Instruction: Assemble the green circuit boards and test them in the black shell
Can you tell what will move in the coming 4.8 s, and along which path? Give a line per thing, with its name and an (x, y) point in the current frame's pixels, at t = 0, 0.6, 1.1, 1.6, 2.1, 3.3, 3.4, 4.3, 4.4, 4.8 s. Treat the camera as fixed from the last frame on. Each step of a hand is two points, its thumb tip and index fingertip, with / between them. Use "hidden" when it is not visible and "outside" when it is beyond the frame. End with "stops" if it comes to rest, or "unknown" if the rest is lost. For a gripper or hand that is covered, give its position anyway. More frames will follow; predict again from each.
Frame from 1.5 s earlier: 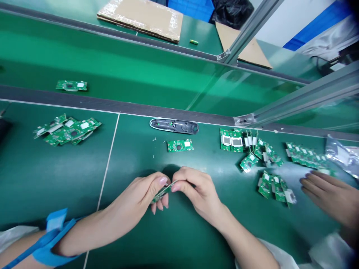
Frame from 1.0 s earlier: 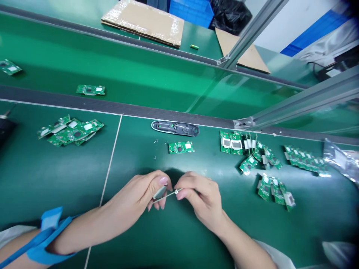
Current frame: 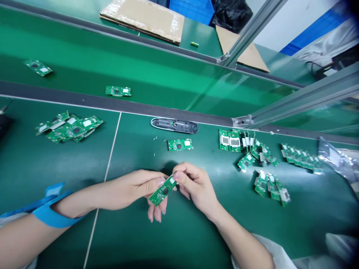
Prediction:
green circuit board: (163, 190) (185, 177) stops
white-framed LCD screen: hidden (154, 170) (140, 150) (147, 156) (154, 214) (163, 168) (163, 168) (162, 168) (162, 169) (164, 170)
pink connector strip: hidden hidden (145, 147) (151, 153) (158, 217) hidden hidden hidden hidden hidden
green circuit board: (118, 91) (118, 91) (142, 94) (177, 134) (97, 141) stops
left hand: (171, 180)/(170, 206) (159, 168)/(162, 171) (144, 149)/(149, 145) (149, 156)/(151, 159) (153, 217)/(152, 217) (162, 171)/(167, 167) stops
right hand: (173, 172)/(173, 183) (191, 163)/(194, 165) (147, 99)/(141, 92) (184, 143)/(182, 133) (96, 109)/(92, 102) (167, 168)/(169, 167) (166, 169)/(169, 167) (168, 172)/(168, 165) stops

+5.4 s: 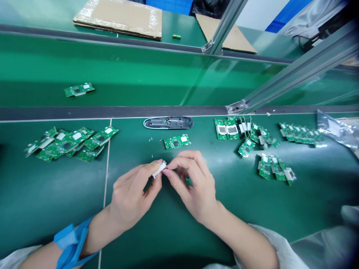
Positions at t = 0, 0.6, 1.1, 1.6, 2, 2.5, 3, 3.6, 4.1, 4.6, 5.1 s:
white-framed LCD screen: (159, 169) (152, 158) (161, 161) (163, 167) (166, 170) (163, 172) (155, 168) (139, 168) (151, 164) (152, 164) (154, 174)
white square backlight plate: hidden (151, 159) (161, 162) (164, 168) (167, 171) (192, 162) (187, 160) (176, 158) (186, 154) (183, 156) (155, 174)
left hand: (156, 172)/(168, 166) (155, 158)/(157, 147) (160, 163)/(166, 149) (159, 171)/(168, 158) (165, 171)/(172, 162) (156, 175)/(168, 160) (155, 173)/(162, 162) (158, 173)/(168, 153) (137, 143)/(155, 140) (138, 143)/(162, 144) (151, 157)/(169, 155)
right hand: (167, 169)/(167, 170) (172, 161)/(167, 158) (164, 165)/(166, 157) (166, 170)/(165, 167) (172, 175)/(171, 171) (201, 160)/(182, 162) (197, 157)/(178, 157) (183, 156)/(172, 157) (191, 155)/(178, 149) (189, 157)/(175, 153) (167, 177)/(149, 170)

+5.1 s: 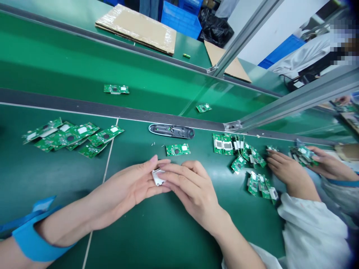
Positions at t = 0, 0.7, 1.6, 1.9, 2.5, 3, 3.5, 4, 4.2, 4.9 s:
white-framed LCD screen: (158, 177) (154, 174) (170, 214) (165, 187) (157, 178) (152, 174) (161, 212) (156, 199) (147, 180) (145, 174)
white square backlight plate: (159, 177) (154, 174) (169, 214) (164, 188) (156, 179) (151, 175) hidden hidden hidden hidden
pink connector strip: (162, 172) (162, 172) (162, 172) (162, 172) hidden hidden (143, 172) (150, 166) (152, 170) (152, 171)
green circuit board: (204, 108) (213, 108) (114, 141) stops
green circuit board: (116, 90) (116, 90) (102, 145) hidden hidden hidden hidden hidden hidden hidden
left hand: (158, 160)/(173, 161) (167, 170)/(166, 165) (174, 221)/(181, 224) (170, 187)/(175, 191) (160, 174)/(158, 183) (157, 172)/(152, 178) (160, 214)/(163, 219) (154, 198)/(158, 200) (149, 181)/(149, 184) (149, 173)/(146, 178)
right hand: (169, 182)/(155, 173) (207, 108)/(213, 103) (123, 139)/(108, 127) (156, 159)/(155, 157) (172, 168)/(173, 169) (172, 170)/(167, 168) (150, 170)/(150, 170) (153, 167)/(153, 165) (156, 168)/(157, 169) (158, 174)/(153, 174)

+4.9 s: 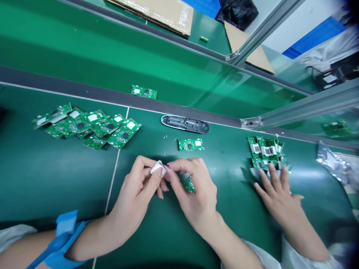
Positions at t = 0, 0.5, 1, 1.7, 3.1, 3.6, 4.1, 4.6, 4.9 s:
green circuit board: (188, 182) (188, 182) (188, 182) (188, 182) (210, 164) (194, 175) (183, 177) stops
white-framed LCD screen: (158, 169) (161, 170) (161, 170) (160, 175) (176, 168) (180, 171) hidden hidden hidden
pink connector strip: (166, 167) (165, 168) (166, 167) hidden (181, 165) (185, 167) hidden hidden hidden
green circuit board: (144, 92) (144, 92) (144, 92) (153, 96) (128, 116) stops
left hand: (162, 168)/(159, 173) (162, 170)/(161, 173) (165, 170)/(165, 175) (174, 173)/(166, 182) (176, 168)/(181, 162) (173, 158)/(186, 166) (178, 163)/(187, 165) (181, 169)/(190, 165) (189, 187)/(193, 166)
right hand: (172, 170)/(169, 170) (166, 173)/(166, 161) (167, 168)/(164, 164) (160, 100)/(158, 96) (214, 161)/(207, 156) (201, 162)/(195, 161) (189, 165)/(186, 163) stops

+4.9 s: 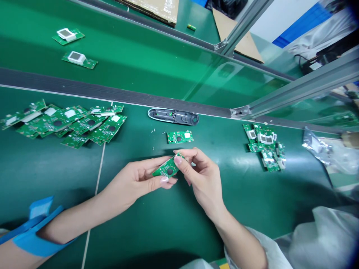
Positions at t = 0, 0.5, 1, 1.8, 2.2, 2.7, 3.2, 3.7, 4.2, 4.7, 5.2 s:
green circuit board: (169, 168) (168, 170) (174, 199) (165, 200) stops
green circuit board with LCD: (80, 60) (80, 60) (80, 60) (143, 69) (142, 50) (77, 97) (57, 114) stops
green circuit board with LCD: (68, 36) (68, 36) (68, 36) (68, 36) (77, 67) (85, 99) hidden hidden hidden hidden hidden
green circuit board: (180, 137) (180, 137) (181, 137) (180, 142) (179, 142) (176, 146) (170, 157) (190, 140) (187, 145) stops
white-framed LCD screen: hidden hidden hidden hidden hidden hidden hidden (169, 152) (174, 164) (171, 160) (178, 164)
left hand: (175, 179)/(180, 157) (170, 177)/(173, 164) (170, 191)/(173, 197) (144, 77)/(149, 66) (148, 59)/(144, 51) (95, 92)/(97, 83) (173, 166)/(175, 155) (171, 155)/(177, 143) (175, 173)/(185, 154) (169, 163)/(174, 154) (167, 165)/(187, 164)
right hand: (176, 158)/(176, 156) (174, 162)/(175, 159) (187, 144)/(187, 132) (183, 147)/(187, 140) (182, 148)/(186, 141) (180, 154)/(186, 146) (173, 171)/(174, 156) (191, 150)/(192, 141) (183, 159)/(177, 163) (180, 161)/(178, 160) (177, 171)/(174, 158)

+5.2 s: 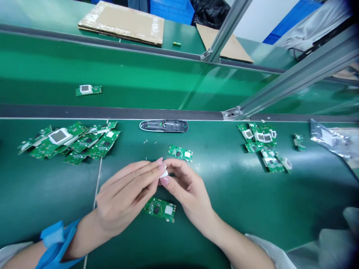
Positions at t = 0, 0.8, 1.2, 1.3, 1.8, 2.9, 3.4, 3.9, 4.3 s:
white-framed LCD screen: (163, 172) (163, 172) (160, 172) (160, 172) (156, 163) (161, 170) (152, 172) (151, 174) (148, 169)
white square backlight plate: hidden hidden hidden hidden (155, 164) (162, 171) (190, 163) (185, 161) (199, 130)
left hand: (153, 173)/(169, 171) (156, 175)/(171, 170) (154, 174)/(169, 170) (155, 173)/(166, 168) (159, 162)/(156, 160) (163, 169)/(170, 159) (146, 171)/(163, 161) (143, 172)/(161, 161) (138, 169)/(157, 156)
right hand: (162, 178)/(160, 167) (165, 175)/(161, 170) (166, 173)/(167, 173) (169, 173)/(165, 174) (170, 166)/(168, 162) (163, 178)/(165, 169) (202, 163)/(183, 159) (193, 163)/(173, 152) (201, 127)/(188, 123)

